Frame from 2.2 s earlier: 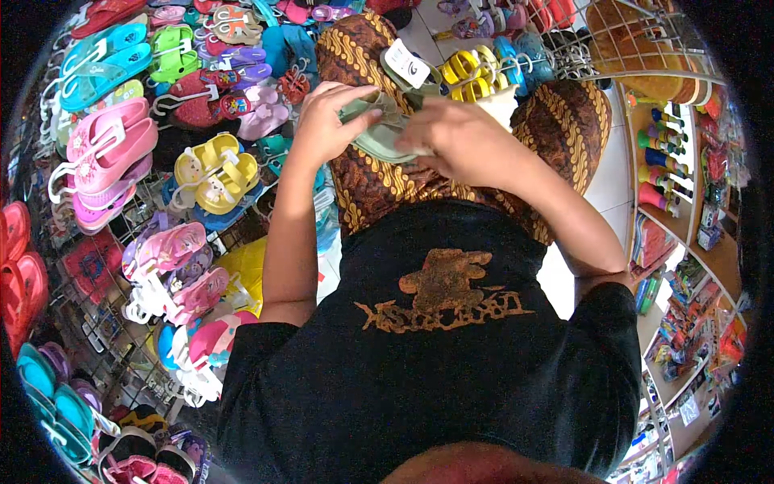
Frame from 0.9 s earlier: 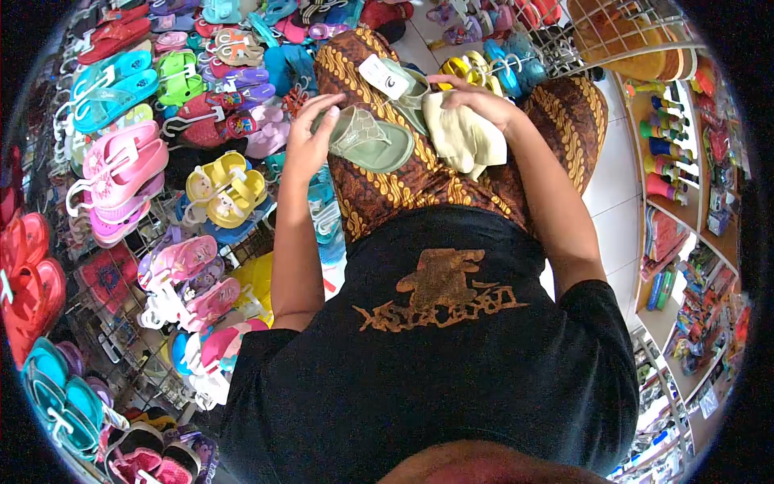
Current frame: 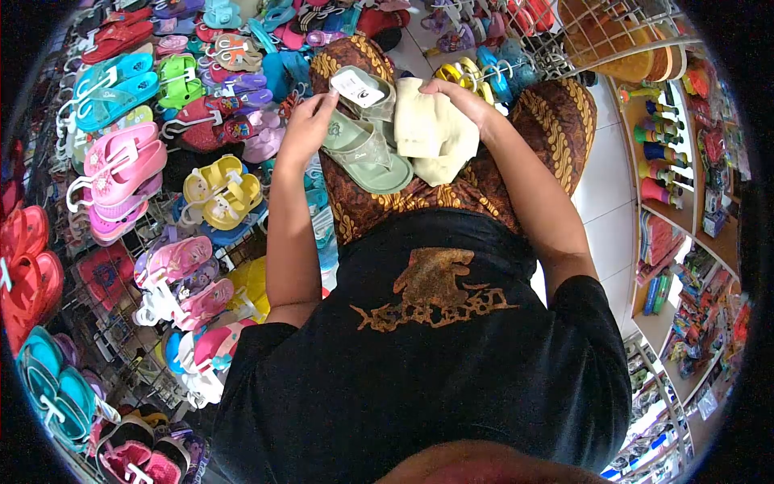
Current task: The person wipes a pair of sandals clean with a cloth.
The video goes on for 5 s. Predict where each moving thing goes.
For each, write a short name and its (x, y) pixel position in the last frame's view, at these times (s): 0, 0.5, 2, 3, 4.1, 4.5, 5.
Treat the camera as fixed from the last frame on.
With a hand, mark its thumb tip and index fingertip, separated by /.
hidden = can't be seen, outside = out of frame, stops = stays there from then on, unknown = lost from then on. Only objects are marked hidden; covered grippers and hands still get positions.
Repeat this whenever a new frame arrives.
pair of pale green sandals: (369, 131) (367, 135) (359, 129) (350, 130) (356, 117) stops
pale yellow cloth: (433, 131) (439, 137) (444, 159) (464, 109) (462, 155) (404, 161) (458, 138)
left hand: (335, 92)/(338, 100) (348, 87)/(342, 104) (320, 101)/(327, 114) (303, 133)/(309, 123) (345, 143)/(319, 144) (322, 138)/(310, 138) (320, 130)/(312, 133)
right hand: (421, 89)/(406, 102) (424, 103)/(417, 100) (437, 133)/(410, 112) (465, 81)/(467, 73) (393, 162)/(397, 157) (397, 168)/(381, 151) (408, 149)/(399, 131)

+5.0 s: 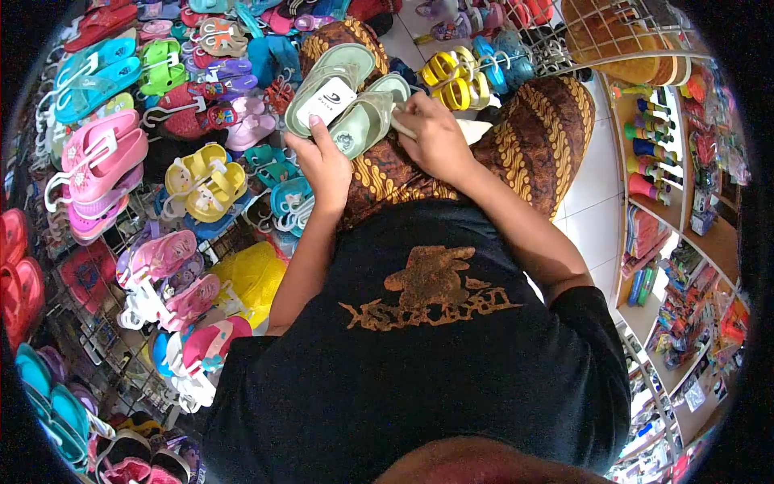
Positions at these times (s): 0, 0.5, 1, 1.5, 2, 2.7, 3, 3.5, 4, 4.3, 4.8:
pair of pale green sandals: (348, 103) (341, 104) (336, 108) (340, 101) (347, 100) (346, 100) (348, 109) (350, 105) (364, 96) stops
pale yellow cloth: (457, 128) (430, 124) (390, 99) (399, 89) (407, 134) (409, 139) (409, 140) (413, 109) (408, 62) (401, 69) (408, 73)
left hand: (313, 116)/(303, 119) (292, 120)/(293, 118) (316, 123)/(289, 108) (362, 122)/(300, 98) (361, 122)/(304, 96) (361, 120)/(308, 96) (351, 110)/(296, 96) (362, 122)/(312, 92) (361, 105)/(340, 97) stops
right hand: (404, 138)/(396, 119) (437, 109)/(438, 93) (386, 127)/(374, 94) (401, 100)/(392, 75) (401, 158)/(388, 133) (404, 162)/(389, 137) (415, 160)/(394, 142) (400, 117)/(389, 92) (403, 80)/(395, 56) (397, 86)/(386, 66) (408, 84)/(393, 69)

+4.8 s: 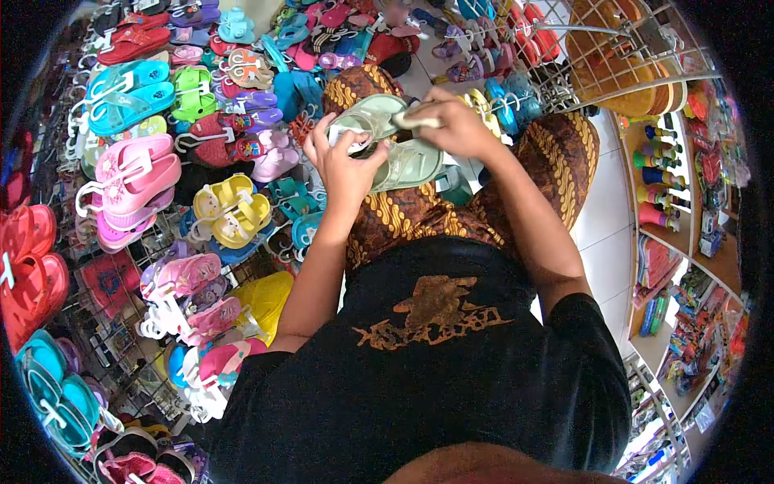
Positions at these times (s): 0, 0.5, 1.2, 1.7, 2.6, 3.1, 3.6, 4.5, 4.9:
pair of pale green sandals: (387, 142) (387, 153) (397, 171) (404, 179) (393, 166) (389, 168) (375, 169) (365, 174) (365, 170)
pale yellow cloth: (423, 120) (452, 151) (454, 205) (406, 129) (426, 114) (465, 184) (458, 207) (476, 121) (476, 111)
left hand: (383, 146)/(363, 142) (383, 156)/(353, 155) (408, 180)/(386, 154) (409, 174)/(396, 161) (397, 170)/(384, 161) (389, 170)/(384, 144) (368, 162)/(352, 144) (399, 197)/(377, 155) (404, 191)/(370, 149)
right hand: (423, 130)/(410, 115) (446, 139)/(425, 129) (444, 200)/(434, 195) (412, 147)/(389, 134) (399, 98)/(403, 102) (423, 162)/(434, 167) (394, 186)/(414, 197) (434, 160)/(410, 155) (420, 152)/(402, 146)

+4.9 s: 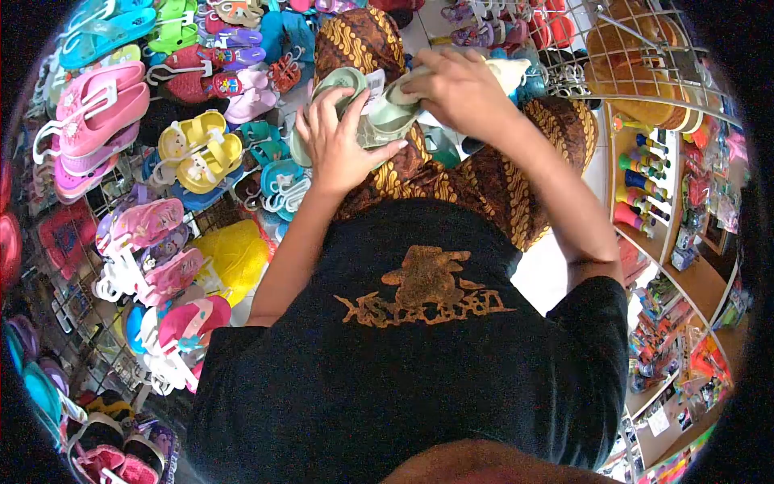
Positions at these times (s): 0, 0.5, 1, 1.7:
pair of pale green sandals: (359, 115) (355, 116) (367, 114) (365, 135)
pale yellow cloth: (496, 75) (480, 97) (513, 86) (438, 131)
left hand: (398, 144)/(370, 93) (406, 153)/(386, 106) (411, 145)/(384, 99) (372, 153)/(369, 108)
right hand: (426, 105)/(407, 95) (417, 138)/(419, 131) (432, 93)/(436, 86) (428, 117)/(415, 108)

